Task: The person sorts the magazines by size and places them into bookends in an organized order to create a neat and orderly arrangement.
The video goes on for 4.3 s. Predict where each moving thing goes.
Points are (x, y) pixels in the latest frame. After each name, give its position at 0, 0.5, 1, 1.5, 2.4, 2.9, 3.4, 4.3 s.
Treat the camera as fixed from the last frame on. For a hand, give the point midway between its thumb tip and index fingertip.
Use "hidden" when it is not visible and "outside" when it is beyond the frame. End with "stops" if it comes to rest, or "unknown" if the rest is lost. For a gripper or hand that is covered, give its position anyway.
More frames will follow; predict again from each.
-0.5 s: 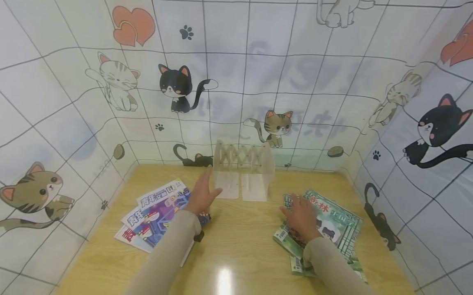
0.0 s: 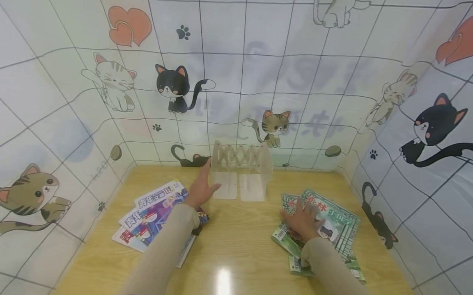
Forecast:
left hand: (218, 171) (216, 162) (217, 159) (217, 162) stops
right hand: (294, 204) (293, 207) (293, 209) (291, 213) (289, 220) (288, 225) (292, 224) (289, 220)

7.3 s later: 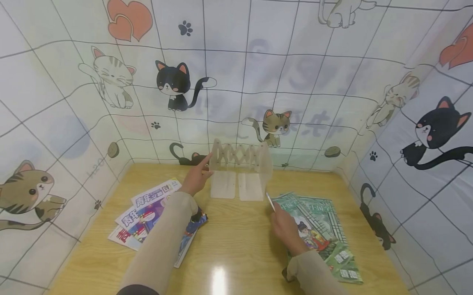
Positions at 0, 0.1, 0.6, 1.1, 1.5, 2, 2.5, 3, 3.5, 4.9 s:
green illustrated magazine: (307, 233) (306, 233) (300, 231) (292, 231) (287, 231) (280, 229) (276, 228) (271, 223) (268, 212) (263, 188)
right hand: (277, 208) (276, 207) (272, 206) (270, 204) (272, 201) (274, 198) (273, 198) (274, 193) (274, 187) (273, 176)

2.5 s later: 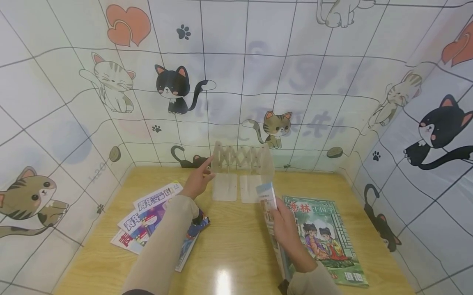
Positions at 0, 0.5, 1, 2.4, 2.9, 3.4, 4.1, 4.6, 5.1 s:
green illustrated magazine: (277, 231) (272, 226) (269, 215) (264, 190) (263, 183) (261, 180) (261, 180) (259, 175) (257, 170)
right hand: (274, 200) (275, 195) (275, 189) (274, 178) (273, 177) (271, 180) (266, 194) (264, 192) (261, 185)

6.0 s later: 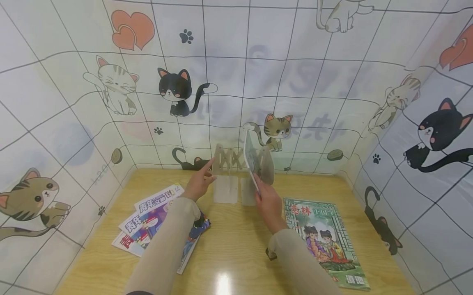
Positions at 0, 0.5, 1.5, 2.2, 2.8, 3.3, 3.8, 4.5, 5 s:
right hand: (258, 183) (256, 187) (263, 199) (270, 209) (279, 213) (285, 215) (291, 218) (294, 222) (296, 220)

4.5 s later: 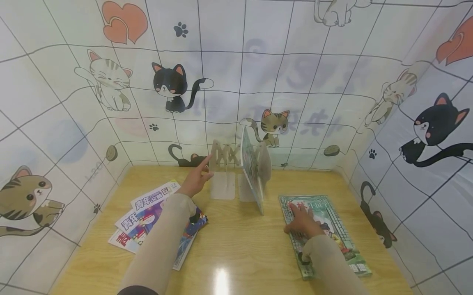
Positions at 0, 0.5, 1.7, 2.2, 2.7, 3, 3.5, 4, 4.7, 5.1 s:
green illustrated magazine: (321, 234) (324, 232) (322, 231) (314, 232) (310, 231) (308, 231) (300, 231) (294, 229) (289, 229) (285, 230)
right hand: (291, 218) (294, 216) (289, 210) (281, 212) (278, 213) (277, 214) (273, 211) (271, 210) (269, 209) (267, 210)

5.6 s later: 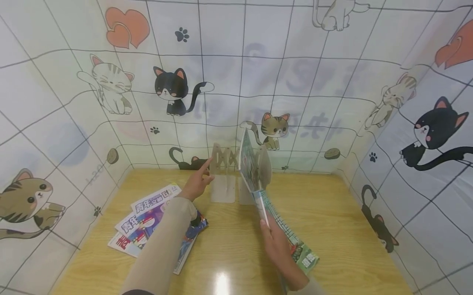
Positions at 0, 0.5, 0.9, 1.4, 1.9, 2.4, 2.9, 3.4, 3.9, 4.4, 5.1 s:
green illustrated magazine: (282, 234) (274, 230) (268, 225) (263, 219) (261, 211) (261, 203) (260, 197) (260, 192) (261, 187) (264, 179) (264, 181)
right hand: (266, 214) (265, 205) (264, 203) (262, 202) (266, 198) (268, 192) (266, 188) (267, 183) (268, 177) (273, 172) (272, 174)

